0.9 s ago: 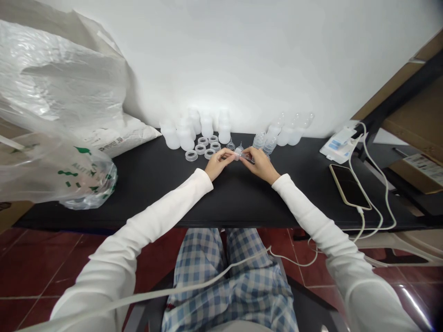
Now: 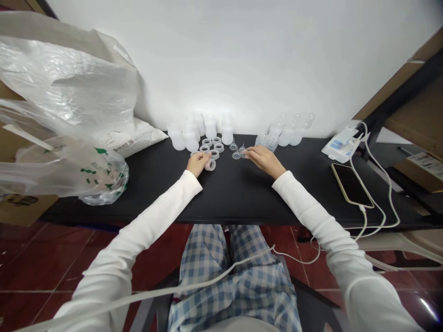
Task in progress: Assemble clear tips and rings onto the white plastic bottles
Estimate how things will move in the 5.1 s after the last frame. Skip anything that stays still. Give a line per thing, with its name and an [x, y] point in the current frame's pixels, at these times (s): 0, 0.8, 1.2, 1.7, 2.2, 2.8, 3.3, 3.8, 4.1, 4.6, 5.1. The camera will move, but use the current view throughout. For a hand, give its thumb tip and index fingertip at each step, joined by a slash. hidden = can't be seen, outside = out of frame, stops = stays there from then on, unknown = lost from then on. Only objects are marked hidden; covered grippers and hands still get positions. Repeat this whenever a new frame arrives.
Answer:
white plastic bottle: [286, 136] [286, 136] [286, 136] [286, 136] [286, 136] [291, 135] [294, 133] [290, 136] [289, 131] [292, 133] [306, 129]
white plastic ring: [293, 125] [293, 125] [293, 125] [293, 125] [293, 125] hidden hidden hidden hidden [289, 125] [314, 114]
clear plastic cap: [296, 118] [296, 118] [296, 118] [296, 118] [296, 118] [296, 118] [297, 117] [293, 118] [291, 119] [287, 120] [320, 105]
left hand: [212, 151]/[203, 160] [218, 158]/[218, 151] [223, 159]/[226, 151] [220, 158]/[221, 151] [219, 159]/[218, 151] [220, 158]/[222, 151] [237, 158]/[241, 146] [238, 156]/[240, 142] [245, 149]/[247, 144] [249, 148]/[250, 148] [246, 146]/[250, 142]
right hand: [247, 156]/[242, 155] [231, 154]/[229, 143] [232, 150]/[231, 146] [236, 149]/[235, 147] [236, 151]/[234, 146] [263, 130]/[262, 125] [291, 132]/[299, 122] [283, 136]/[293, 130] [279, 142]/[286, 135] [286, 136]/[297, 132] [299, 128]/[309, 129]

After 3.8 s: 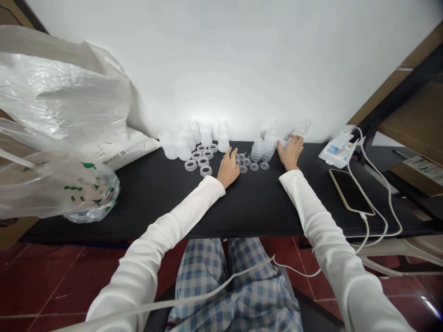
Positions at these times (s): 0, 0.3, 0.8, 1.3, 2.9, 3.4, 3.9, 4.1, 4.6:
white plastic bottle: [286, 142] [285, 137] [288, 139] [301, 135] [222, 150] [225, 154] [218, 150] [209, 148] [167, 156]
white plastic ring: hidden hidden [285, 131] [308, 120] [238, 150] [242, 158] [249, 152] stops
clear pointed tip: hidden hidden hidden [313, 113] [245, 150] [250, 153] [254, 156] stops
clear plastic cap: [288, 124] [286, 125] [283, 126] [314, 111] [248, 150] [250, 158] [257, 157] stops
left hand: [234, 164]/[236, 149] [242, 156]/[243, 150] [245, 155]/[246, 155] [242, 153]/[247, 149] [209, 136]/[213, 153] unknown
right hand: [279, 142]/[289, 136] [275, 148]/[282, 140] [282, 142]/[293, 138] [295, 134]/[304, 135] [244, 159]/[240, 154] [244, 157]/[243, 154] [250, 157]/[246, 157] [251, 154]/[252, 150] [246, 157]/[252, 147]

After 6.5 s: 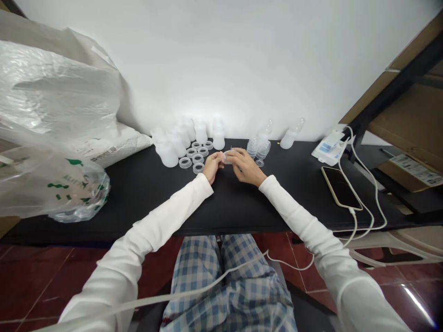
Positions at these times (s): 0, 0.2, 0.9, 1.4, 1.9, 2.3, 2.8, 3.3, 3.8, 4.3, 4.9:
white plastic ring: [223, 158] [231, 157] [226, 158] [232, 156] [224, 158] [223, 159] [219, 154] [218, 158] [222, 157] [221, 159] [219, 161]
clear pointed tip: [228, 159] [235, 157] [230, 158] [237, 157] [229, 158] [225, 159] [221, 154] [219, 158] [228, 158] [228, 164] [279, 151]
clear plastic cap: [230, 159] [238, 158] [233, 159] [240, 158] [232, 159] [249, 146] [284, 140] hidden hidden hidden hidden
left hand: [226, 153]/[223, 159] [230, 152]/[228, 159] [227, 147]/[224, 156] [234, 153]/[229, 158] [226, 147]/[221, 158] [222, 146]/[219, 156] [216, 143]/[216, 152] [210, 145]/[222, 154] [222, 149]/[223, 147] unknown
right hand: [234, 164]/[222, 161] [232, 157]/[234, 151] [238, 163]/[226, 163] [235, 157]/[236, 150] [238, 163]/[224, 165] [248, 153]/[246, 146] [275, 139]/[286, 133] [264, 146]/[266, 138] [237, 160]/[235, 153] [230, 166]/[225, 168] [275, 152]/[278, 149]

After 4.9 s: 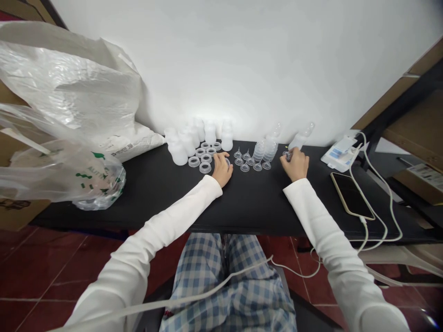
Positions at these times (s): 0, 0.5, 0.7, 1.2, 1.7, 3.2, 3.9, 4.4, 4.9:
white plastic bottle: [296, 143] [296, 143] [296, 143] [296, 143] [296, 143] [319, 136] [235, 156] [234, 160] [231, 158]
clear pointed tip: [287, 155] [280, 163] [280, 163] [281, 163] [288, 158] [281, 164] stops
white plastic ring: [305, 134] [305, 134] [305, 134] [305, 134] [305, 134] [347, 131] [255, 153] [250, 161] [246, 160]
clear pointed tip: [309, 128] [309, 128] [309, 128] [309, 128] [309, 128] [363, 127] hidden hidden hidden
clear plastic cap: [310, 127] [310, 127] [310, 127] [310, 127] [310, 127] [369, 126] [264, 151] [259, 162] [254, 162]
left hand: [232, 164]/[229, 158] [226, 164]/[229, 160] [222, 165]/[226, 158] [225, 163]/[227, 156] [226, 164]/[227, 157] [237, 162]/[235, 153] [230, 152]/[230, 151] [219, 146]/[225, 157] [215, 143]/[221, 152]
right hand: [283, 156]/[285, 153] [296, 146]/[306, 140] [294, 144]/[313, 137] [277, 159]/[280, 164] [282, 159]/[283, 158] [321, 132]/[342, 128] [261, 146]/[255, 148] [252, 157]/[253, 160] [246, 167]/[245, 162]

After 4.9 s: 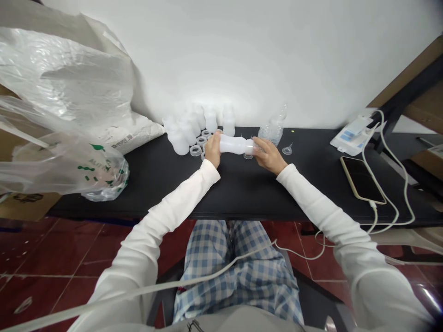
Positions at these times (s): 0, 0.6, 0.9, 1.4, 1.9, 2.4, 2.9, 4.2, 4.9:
white plastic ring: [250, 147] [252, 149] [253, 149] [251, 147] [250, 144] [256, 151] [252, 148] [250, 145] [257, 138]
left hand: [216, 129]/[222, 139] [219, 132]/[223, 144] [220, 134]/[224, 145] [215, 129]/[221, 142] [215, 128]/[221, 143] [237, 140]/[233, 141] [224, 130]/[226, 148] [218, 129]/[222, 143] [216, 129]/[225, 145]
right hand: [250, 154]/[248, 149] [252, 149]/[250, 142] [258, 144]/[254, 148] [249, 152]/[252, 146] [247, 153]/[250, 144] [257, 144]/[251, 146] [246, 156]/[249, 144] [251, 148]/[250, 140] [254, 146]/[257, 138]

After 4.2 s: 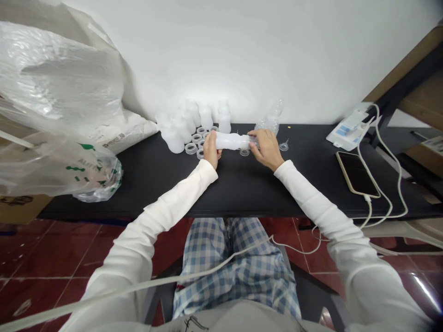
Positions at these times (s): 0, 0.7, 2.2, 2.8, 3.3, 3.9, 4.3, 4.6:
white plastic bottle: [229, 141] [228, 139] [231, 133] [242, 118] [240, 122] stops
white plastic ring: [246, 141] [252, 135] [261, 135] [265, 135] [262, 137] [232, 146] [235, 145] [230, 145]
clear pointed tip: [252, 141] [257, 140] [267, 140] [269, 139] [266, 140] [238, 147] [241, 145] [236, 146]
clear plastic cap: [254, 141] [259, 141] [269, 142] [271, 141] [268, 142] [242, 148] [245, 145] [240, 147]
left hand: [213, 125]/[218, 140] [211, 126]/[221, 142] [236, 142]/[226, 130] [248, 126]/[242, 120] [245, 132]/[244, 130] [235, 140]/[228, 148] [237, 137]/[232, 147] [234, 135]/[227, 147]
right hand: [247, 144]/[246, 136] [250, 143]/[253, 135] [255, 142]/[264, 129] [259, 141]/[269, 129] [257, 140]/[264, 134] [238, 151]/[236, 147] [240, 149]/[240, 138] [241, 151]/[235, 147]

